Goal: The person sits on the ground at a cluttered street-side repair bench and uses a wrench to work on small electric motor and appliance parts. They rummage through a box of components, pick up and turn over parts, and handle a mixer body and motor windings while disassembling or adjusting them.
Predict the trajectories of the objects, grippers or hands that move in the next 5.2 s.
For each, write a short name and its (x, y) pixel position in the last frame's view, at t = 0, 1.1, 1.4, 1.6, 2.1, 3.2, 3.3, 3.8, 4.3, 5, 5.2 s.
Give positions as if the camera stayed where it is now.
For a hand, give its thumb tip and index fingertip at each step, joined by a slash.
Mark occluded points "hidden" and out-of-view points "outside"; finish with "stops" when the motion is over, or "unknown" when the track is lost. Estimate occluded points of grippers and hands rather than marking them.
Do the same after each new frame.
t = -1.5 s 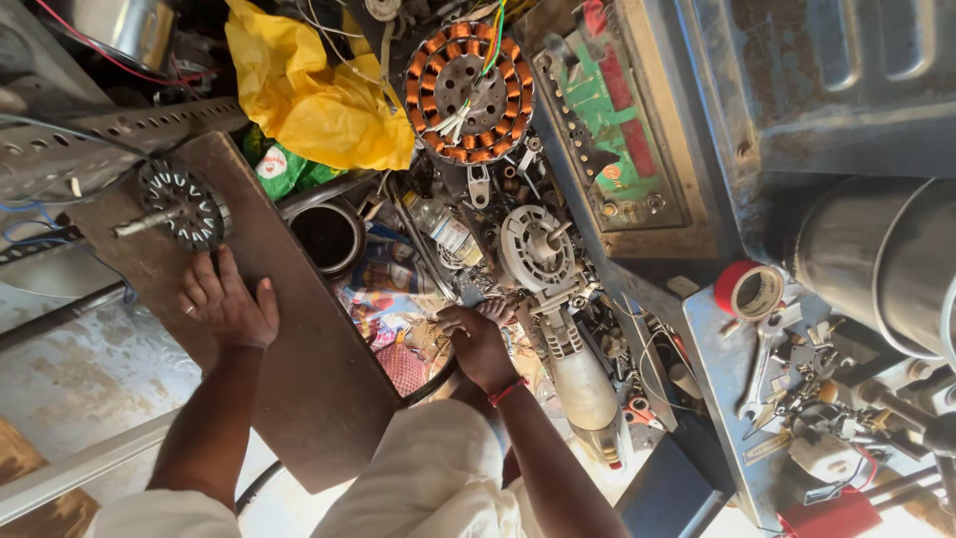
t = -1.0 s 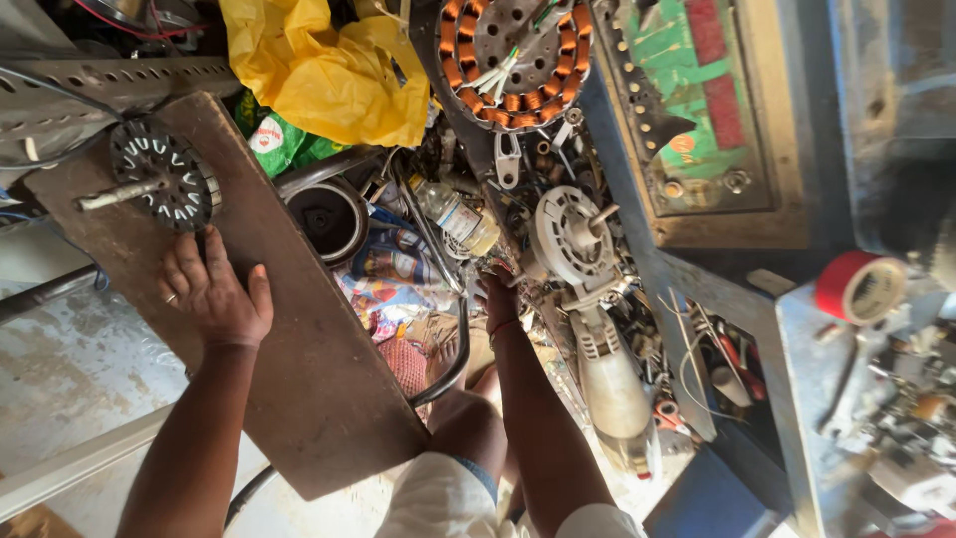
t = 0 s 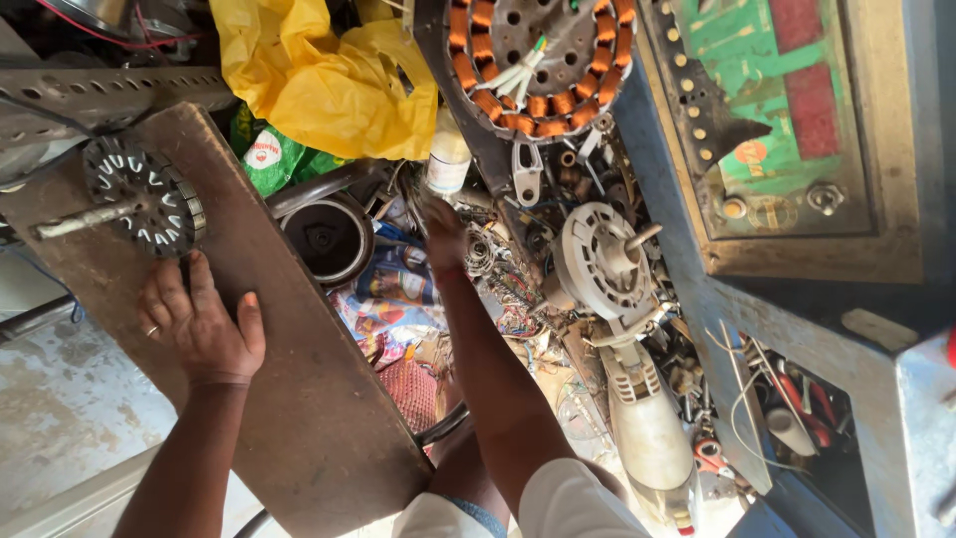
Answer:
steel open-ended wrench: hidden hidden hidden hidden hidden (485, 245) (472, 249) (449, 322) (610, 417) (640, 467) (610, 469)
left hand: (257, 288)/(198, 249) (248, 300)/(191, 264) (247, 301)/(191, 259) (246, 298)/(191, 256) (247, 301)/(191, 262) (248, 296)/(194, 256) (252, 292)/(198, 252) (259, 282)/(203, 244) (258, 270)/(205, 238) (329, 270)/(301, 214) (473, 288)/(484, 214)
right hand: (417, 198)/(418, 176) (481, 253)/(483, 235) (459, 225)/(451, 208) (461, 217)/(457, 204) (477, 260)/(475, 231) (472, 264)/(476, 228) (465, 258)/(465, 221) (440, 331)/(442, 297) (592, 436)/(632, 416) (647, 473)/(652, 459) (606, 477)/(613, 464)

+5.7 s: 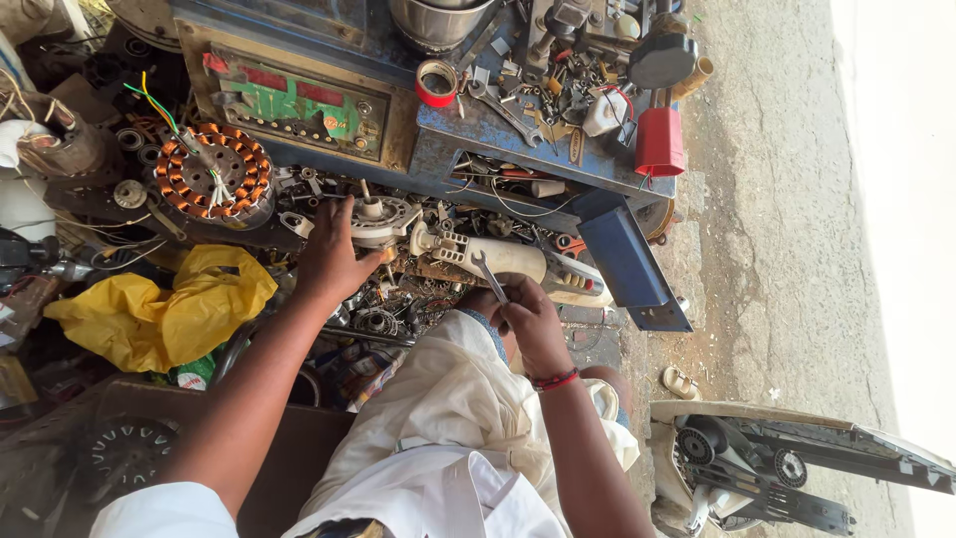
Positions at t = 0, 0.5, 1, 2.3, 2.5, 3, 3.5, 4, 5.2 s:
steel open-ended wrench: (491, 281) (491, 274) (462, 262) (431, 276) (429, 274) (424, 272) (442, 264) (459, 256) (433, 273)
left hand: (383, 255)/(345, 193) (383, 262)/(364, 203) (406, 264)/(403, 214) (416, 275)/(415, 262) (410, 271)/(414, 282) (417, 262)/(419, 274) (414, 251)/(402, 257) (422, 259)/(423, 232) (424, 255)/(425, 231)
right hand: (504, 309)/(494, 283) (502, 295)/(502, 277) (458, 277)/(458, 261) (416, 305)/(429, 293) (411, 308)/(427, 294) (399, 310)/(418, 294) (439, 287)/(448, 284) (477, 261)/(482, 255) (417, 293)/(429, 283)

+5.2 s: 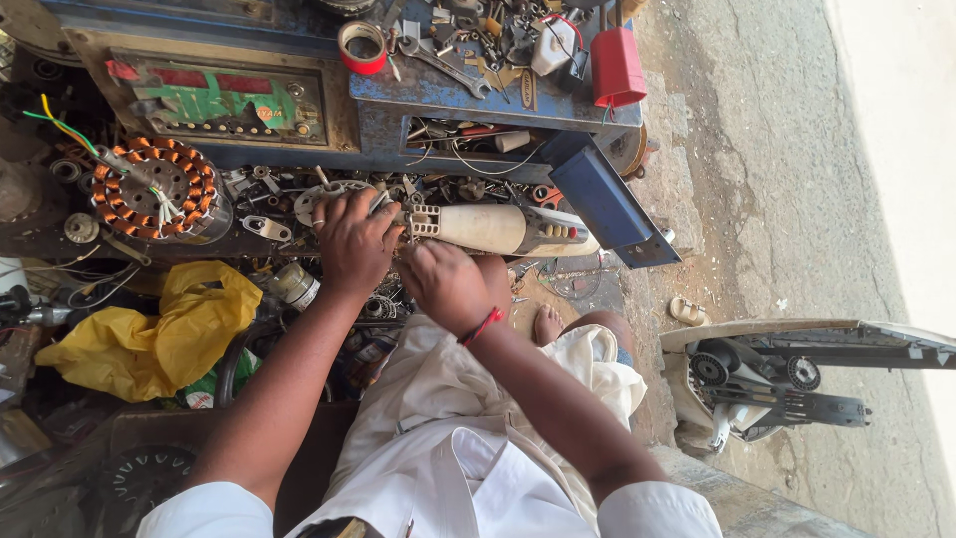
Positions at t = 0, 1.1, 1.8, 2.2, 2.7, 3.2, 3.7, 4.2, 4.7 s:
steel open-ended wrench: (409, 248) (458, 229) (438, 199) (419, 200) (397, 250) (406, 196) (490, 244) (483, 247) (453, 240)
left hand: (399, 231)/(395, 207) (402, 228)/(398, 204) (406, 226)/(399, 205) (402, 220)/(400, 202) (397, 225)/(400, 204) (394, 229)/(393, 208) (395, 230)/(390, 202) (414, 249)/(407, 232) (426, 275)/(436, 290)
right hand: (397, 271)/(407, 259) (453, 234)/(458, 244) (433, 202)/(435, 201) (419, 203)/(426, 201) (405, 250)/(406, 242) (397, 217)/(411, 212) (476, 239)/(466, 244) (475, 242)/(462, 260) (457, 252)/(450, 259)

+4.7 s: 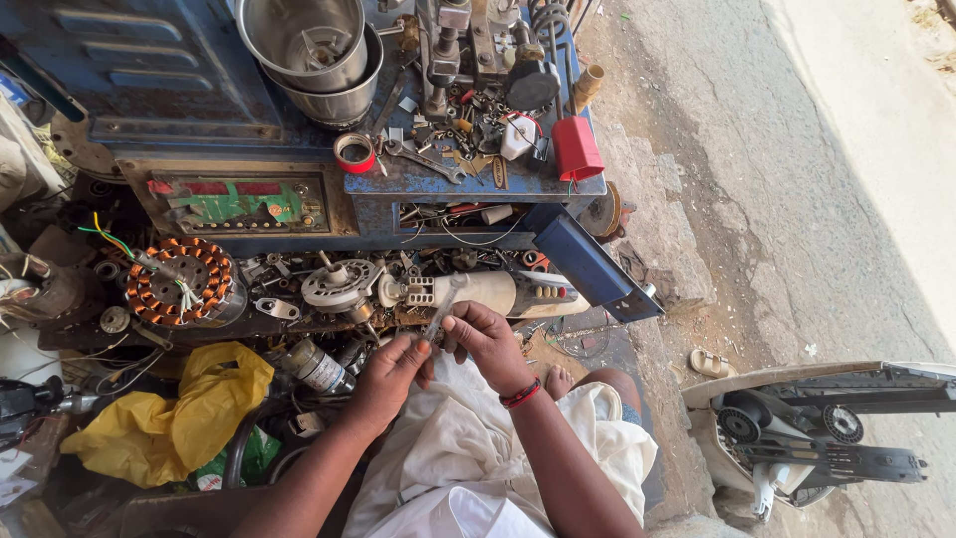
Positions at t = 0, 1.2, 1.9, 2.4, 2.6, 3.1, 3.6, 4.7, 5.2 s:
steel open-ended wrench: (444, 309) (376, 238) (402, 143) stops
slim steel open-ended wrench: (426, 161) (435, 168) (535, 260) (494, 301) (483, 307) (435, 285) (421, 292) (405, 320) (403, 316)
left hand: (424, 343)/(435, 357) (368, 276)/(386, 295) (403, 168)/(413, 186) (402, 215)/(408, 236) (390, 292)/(385, 294) (401, 307)/(397, 285) (407, 300)/(399, 283) (396, 303)/(396, 283) (396, 303)/(396, 282)
right hand: (451, 320)/(445, 328) (467, 205)/(456, 180) (552, 289)/(555, 275) (513, 320)/(511, 302) (501, 328)/(497, 312) (452, 295)/(453, 285) (418, 300)/(422, 293) (393, 354)/(397, 338) (388, 352)/(392, 335)

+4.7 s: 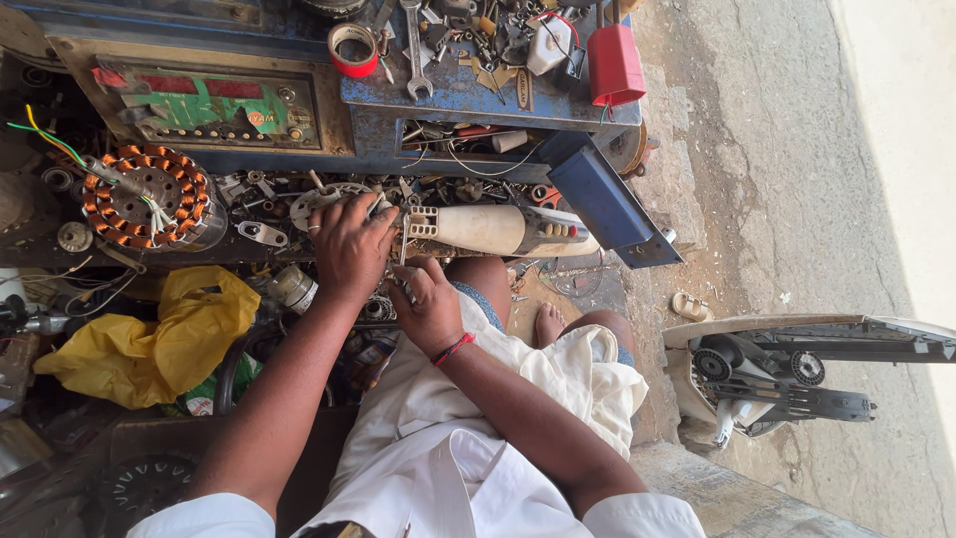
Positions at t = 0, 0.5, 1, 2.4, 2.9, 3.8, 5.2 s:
steel open-ended wrench: (414, 49) (414, 49) (414, 49) (416, 34) outside (410, 7) (410, 7)
slim steel open-ended wrench: (403, 251) (402, 246) (395, 207) (493, 234) (494, 257) (439, 251) (427, 208)
left hand: (393, 232)/(393, 210) (393, 232)/(393, 208) (392, 229)/(395, 209) (454, 162)/(430, 99) (482, 114)/(445, 48) (426, 278)/(440, 276) (398, 225)/(394, 208)
right hand: (389, 286)/(395, 270) (385, 284)/(389, 266) (391, 194)/(392, 196) (533, 215)/(529, 210) (532, 238)/(528, 233) (433, 267)/(426, 270) (423, 208)/(426, 204)

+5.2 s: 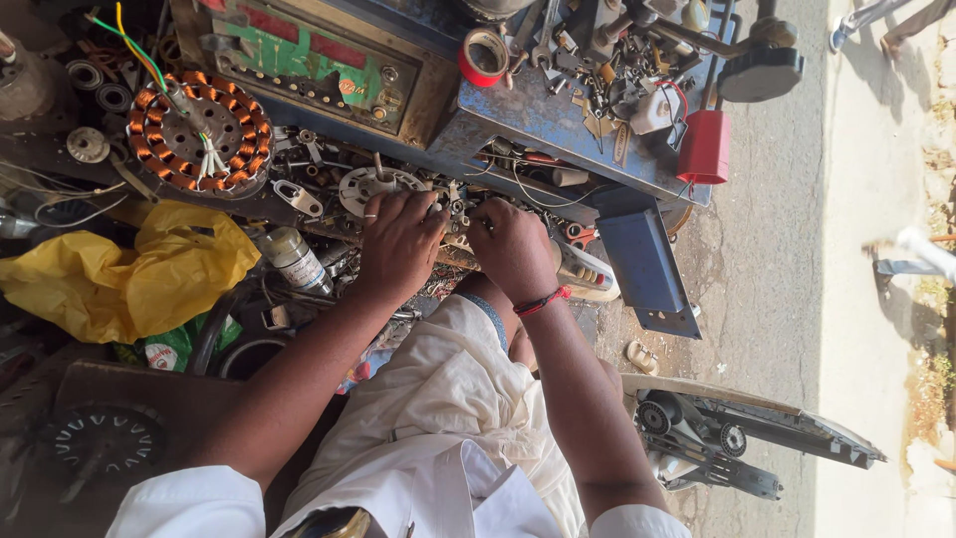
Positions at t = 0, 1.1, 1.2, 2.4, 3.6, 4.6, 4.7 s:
slim steel open-ended wrench: (475, 223) (445, 248) (446, 246) (441, 245) (565, 288) (531, 325) (532, 324)
left hand: (442, 231)/(443, 213) (433, 231)/(444, 211) (431, 233)/(442, 213) (429, 236)/(438, 215) (430, 239)/(432, 212) (485, 137)/(490, 106) (479, 124)/(480, 100)
right hand: (472, 222)/(474, 218) (431, 272)/(437, 237) (428, 278)/(434, 241) (417, 275)/(427, 245) (585, 311)/(576, 287) (539, 346)/(531, 320) (540, 346)/(533, 320)

